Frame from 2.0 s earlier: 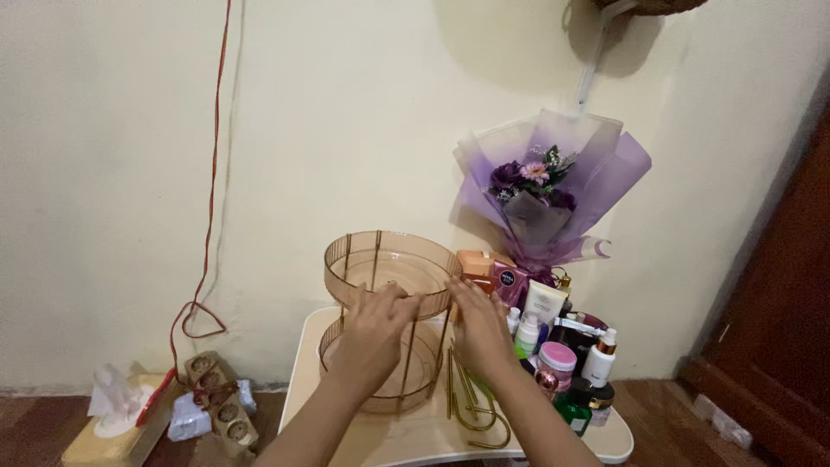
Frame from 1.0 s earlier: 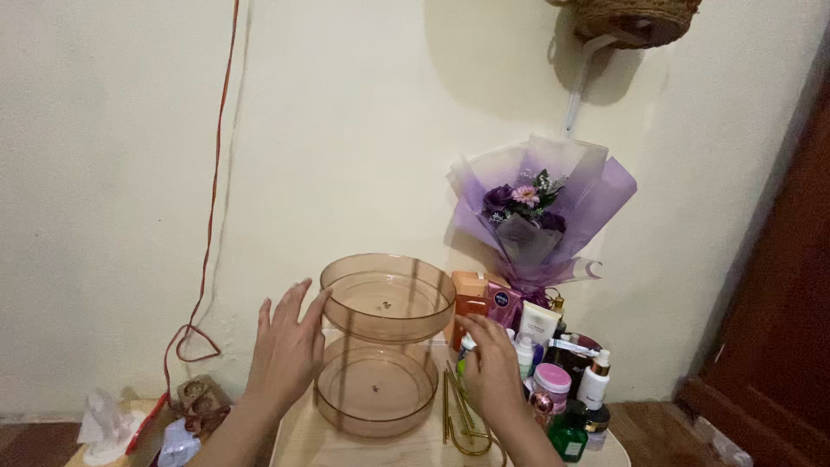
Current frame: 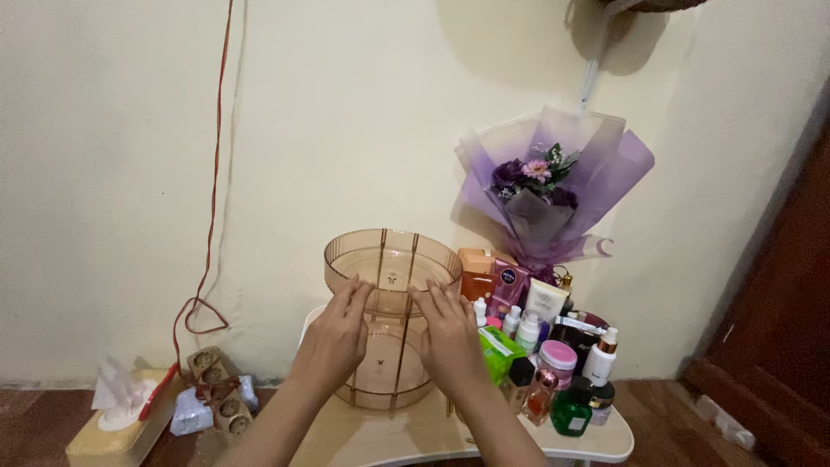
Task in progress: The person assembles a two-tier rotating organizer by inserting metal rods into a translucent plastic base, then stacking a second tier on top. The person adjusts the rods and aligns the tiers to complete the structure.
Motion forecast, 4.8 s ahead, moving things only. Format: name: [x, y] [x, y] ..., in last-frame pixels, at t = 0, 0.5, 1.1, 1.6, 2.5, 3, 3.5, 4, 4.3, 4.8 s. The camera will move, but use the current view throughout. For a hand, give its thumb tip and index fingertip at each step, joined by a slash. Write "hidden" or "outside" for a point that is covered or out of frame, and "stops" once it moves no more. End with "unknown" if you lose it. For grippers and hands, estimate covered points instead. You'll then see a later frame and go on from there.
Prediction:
translucent amber two-tier organizer: [388, 318] [386, 319] [389, 317] [390, 315] [394, 298] [394, 298] [394, 298] [400, 287] [401, 292] [393, 318]
left hand: [359, 319]/[365, 284] [353, 317]/[369, 278] [339, 302]/[354, 275] [333, 307]/[342, 280] [356, 327]/[352, 262] [365, 320]/[371, 251] [385, 305]/[377, 240] [394, 288]/[397, 242] [398, 293]/[405, 253] [408, 328]/[401, 281]
right hand: [431, 327]/[414, 285] [438, 326]/[421, 285] [432, 331]/[408, 288] [442, 323]/[425, 280] [509, 339]/[517, 265] [494, 344]/[502, 276] [487, 343]/[486, 344] [484, 356]/[482, 355] [478, 352]/[478, 348] [477, 317]/[484, 331]

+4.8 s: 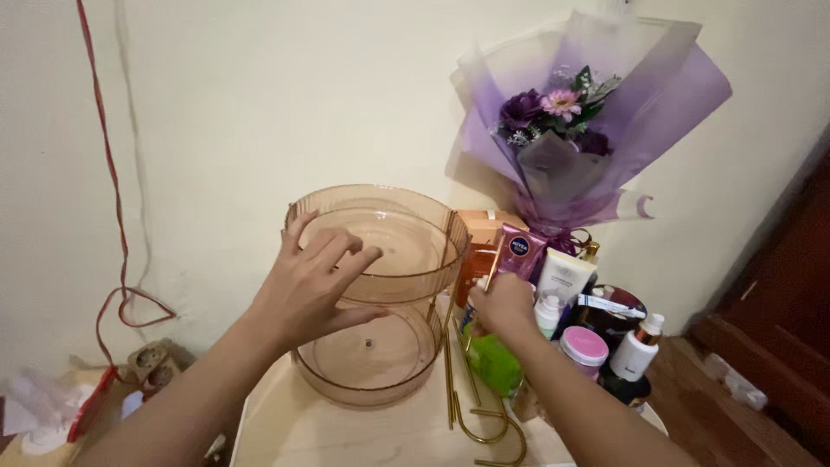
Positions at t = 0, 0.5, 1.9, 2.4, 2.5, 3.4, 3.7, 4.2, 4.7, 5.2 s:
translucent amber two-tier organizer: [373, 293] [376, 293] [356, 293] [365, 287] stops
straight gold metal rod: [488, 283] [534, 171] [505, 208] [494, 226] [497, 228] [453, 188] [452, 185] [446, 177] [443, 194] [444, 235]
left hand: [386, 315]/[376, 254] [386, 278]/[357, 252] [417, 282]/[400, 260] [391, 274]/[389, 244] [397, 285]/[395, 259] [362, 309]/[354, 247] [376, 301]/[378, 242] [375, 307]/[376, 259] [387, 318]/[376, 260] [386, 326]/[377, 253]
right hand: [473, 292]/[482, 307] [520, 187]/[521, 192] [499, 207]/[496, 206] [500, 222]/[482, 224] [498, 223]/[482, 225] [440, 215]/[435, 206] [436, 208]/[432, 209] [426, 207]/[429, 216] [426, 221]/[425, 213] [434, 240]/[436, 229]

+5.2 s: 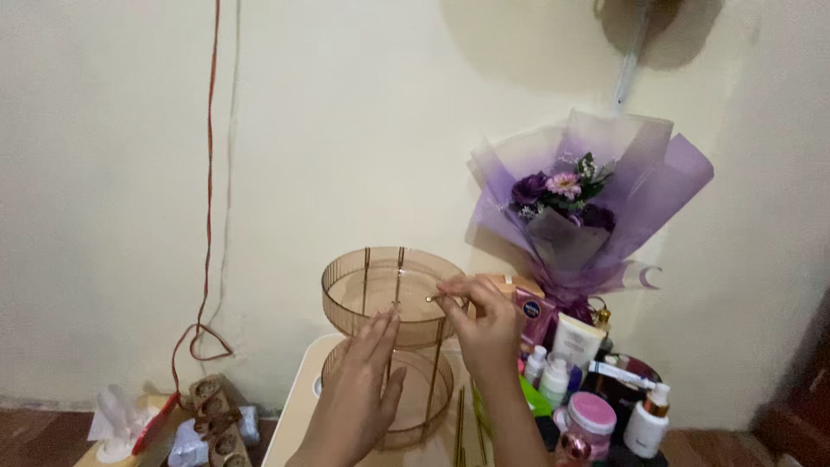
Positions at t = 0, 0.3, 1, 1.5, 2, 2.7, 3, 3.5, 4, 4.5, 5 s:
straight gold metal rod: [450, 296] [446, 305] [484, 259] [465, 254] [450, 260] [446, 261] [446, 259] [445, 262] stops
left hand: [400, 373]/[394, 309] [400, 373]/[397, 314] [395, 369]/[395, 317] [398, 370]/[398, 316] [391, 366]/[389, 318] [390, 363]/[386, 318] [390, 364]/[386, 321] [384, 361]/[380, 317] [380, 360]/[378, 316] stops
right hand: [442, 300]/[444, 291] [444, 308]/[447, 299] [470, 275]/[464, 268] [455, 272]/[450, 255] [448, 288]/[443, 280] [438, 289]/[444, 284] [441, 291]/[439, 285] [436, 296]/[433, 281] [430, 293]/[430, 277] [426, 293]/[431, 286] [427, 301]/[434, 300]

